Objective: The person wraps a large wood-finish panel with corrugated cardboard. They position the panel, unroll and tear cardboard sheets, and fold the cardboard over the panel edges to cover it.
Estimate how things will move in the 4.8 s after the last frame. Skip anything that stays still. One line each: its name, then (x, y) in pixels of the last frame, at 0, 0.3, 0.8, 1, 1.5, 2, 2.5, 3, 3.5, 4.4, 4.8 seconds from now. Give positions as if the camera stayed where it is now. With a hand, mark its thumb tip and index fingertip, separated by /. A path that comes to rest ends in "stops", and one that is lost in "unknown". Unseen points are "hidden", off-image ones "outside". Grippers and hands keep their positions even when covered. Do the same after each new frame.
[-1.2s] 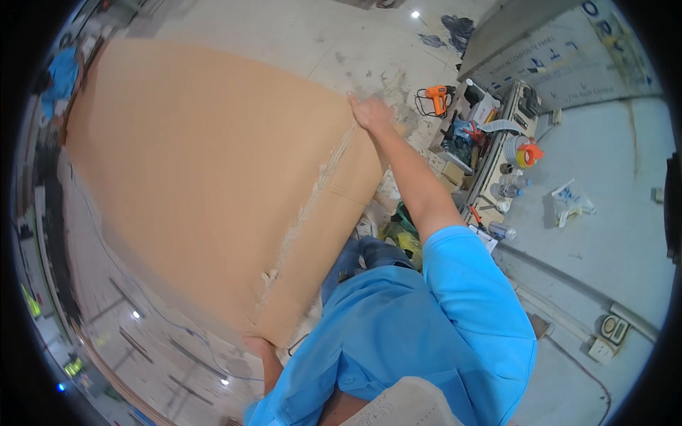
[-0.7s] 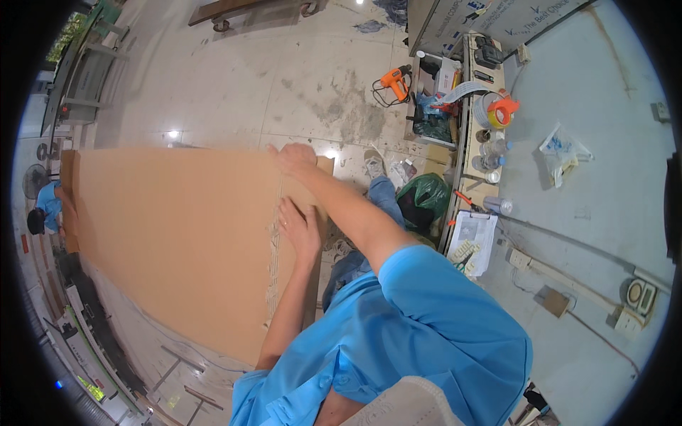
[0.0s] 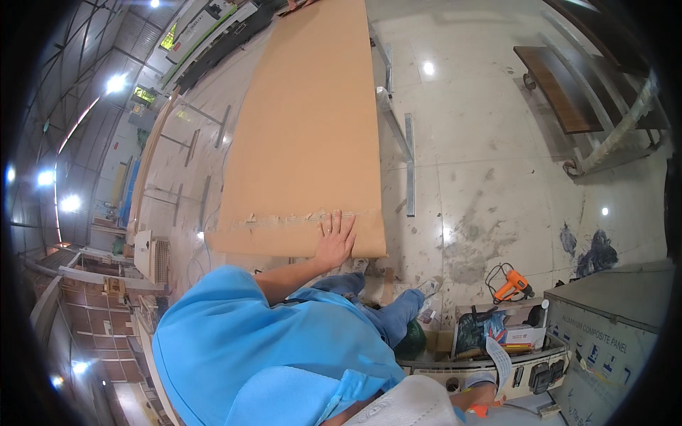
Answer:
orange tape dispenser: (483, 406) (485, 402) (536, 380) (548, 277) (467, 154) (485, 92) (448, 53) (418, 8) outside (339, 5) outside
large brown cardboard sheet: (306, 133) (308, 146) (300, 150) (299, 150) (300, 149) (363, 198) stops
left hand: (353, 237)/(351, 216) (353, 237)/(351, 217) (361, 239)/(358, 218) (364, 239)/(360, 219) (366, 224)/(356, 213) (383, 166)/(364, 158) (377, 90)/(362, 88) (371, 36)/(360, 35) (366, 20)/(355, 20) (343, 28)/(334, 34) (336, 49)/(331, 56)
right hand: (499, 376)/(504, 380) (504, 385)/(506, 393) (529, 361)/(532, 370) (537, 278)/(547, 284) (468, 170)/(474, 167) (487, 110)/(490, 110) (455, 69)/(459, 71) (425, 18)/(428, 20) (382, 2)/outside (348, 4)/(343, 5) (345, 4)/(337, 6)

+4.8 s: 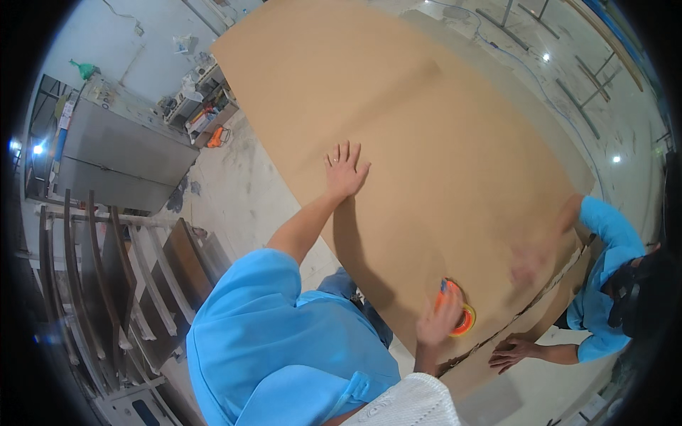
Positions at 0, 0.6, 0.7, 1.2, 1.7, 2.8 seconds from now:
left hand: (367, 164)/(356, 143) (296, 72)/(285, 65) (286, 62)/(275, 57) (273, 51)/(268, 46) (310, 103)/(306, 89) (282, 75)/(278, 64)
right hand: (428, 298)/(448, 288) (323, 111)/(336, 93) (312, 89)/(323, 73) (293, 60)/(300, 50) (406, 165)/(422, 155) (305, 48)/(315, 35)

